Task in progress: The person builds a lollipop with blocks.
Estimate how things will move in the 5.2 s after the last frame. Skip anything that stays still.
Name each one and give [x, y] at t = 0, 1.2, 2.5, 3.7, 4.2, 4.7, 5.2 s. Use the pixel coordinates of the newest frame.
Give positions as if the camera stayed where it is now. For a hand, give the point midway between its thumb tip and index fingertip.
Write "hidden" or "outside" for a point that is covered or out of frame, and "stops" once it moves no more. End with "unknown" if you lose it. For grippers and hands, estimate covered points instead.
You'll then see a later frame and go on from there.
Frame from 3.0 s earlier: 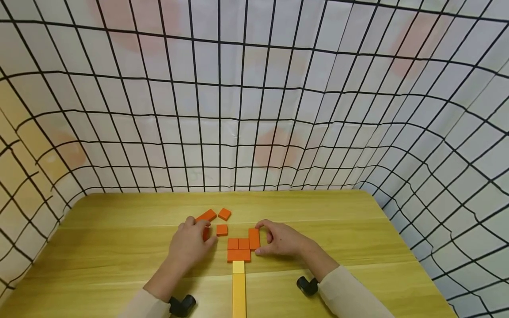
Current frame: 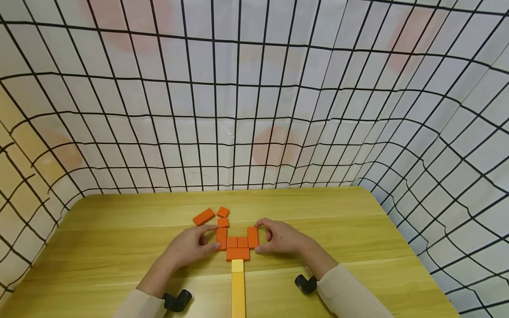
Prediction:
left hand: [224, 235] [224, 234] [224, 234] [223, 235] [223, 232] [221, 216] [226, 212]

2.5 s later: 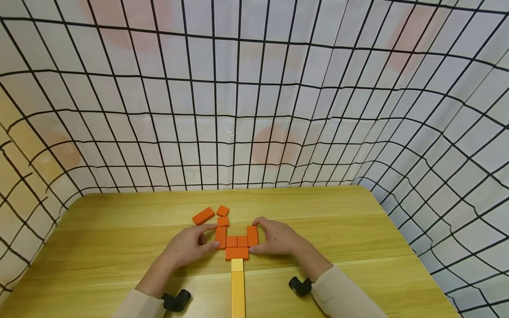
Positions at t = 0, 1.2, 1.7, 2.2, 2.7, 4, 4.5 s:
small orange square block: [223, 211] [223, 211] [223, 211] [223, 211] [224, 210] [238, 228] [241, 231]
left hand: [224, 233] [223, 234] [223, 231] [221, 215] [226, 211] [243, 229] [243, 229]

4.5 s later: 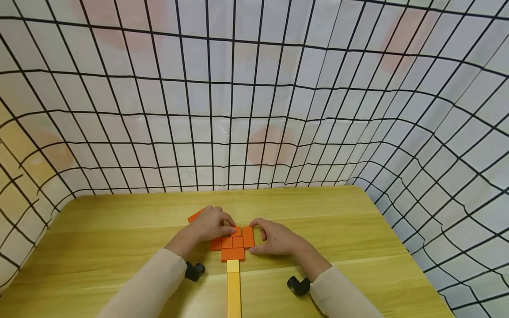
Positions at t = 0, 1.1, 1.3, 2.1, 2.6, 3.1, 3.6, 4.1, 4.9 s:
small orange square block: hidden hidden hidden [220, 222] [223, 220] [224, 220] [227, 224] [227, 226] [227, 232]
left hand: [239, 230] [238, 225] [231, 219] [221, 222] [225, 217] [229, 217] [231, 220] [231, 222] [232, 228]

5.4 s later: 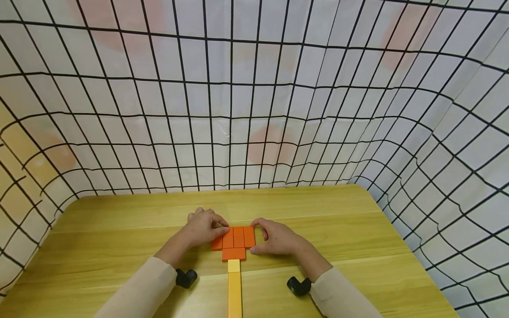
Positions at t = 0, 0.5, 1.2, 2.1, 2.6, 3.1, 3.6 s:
orange rectangular block: hidden [206, 215] [205, 216] [231, 220] stops
left hand: [233, 229] [215, 215] [205, 220] [229, 217] stops

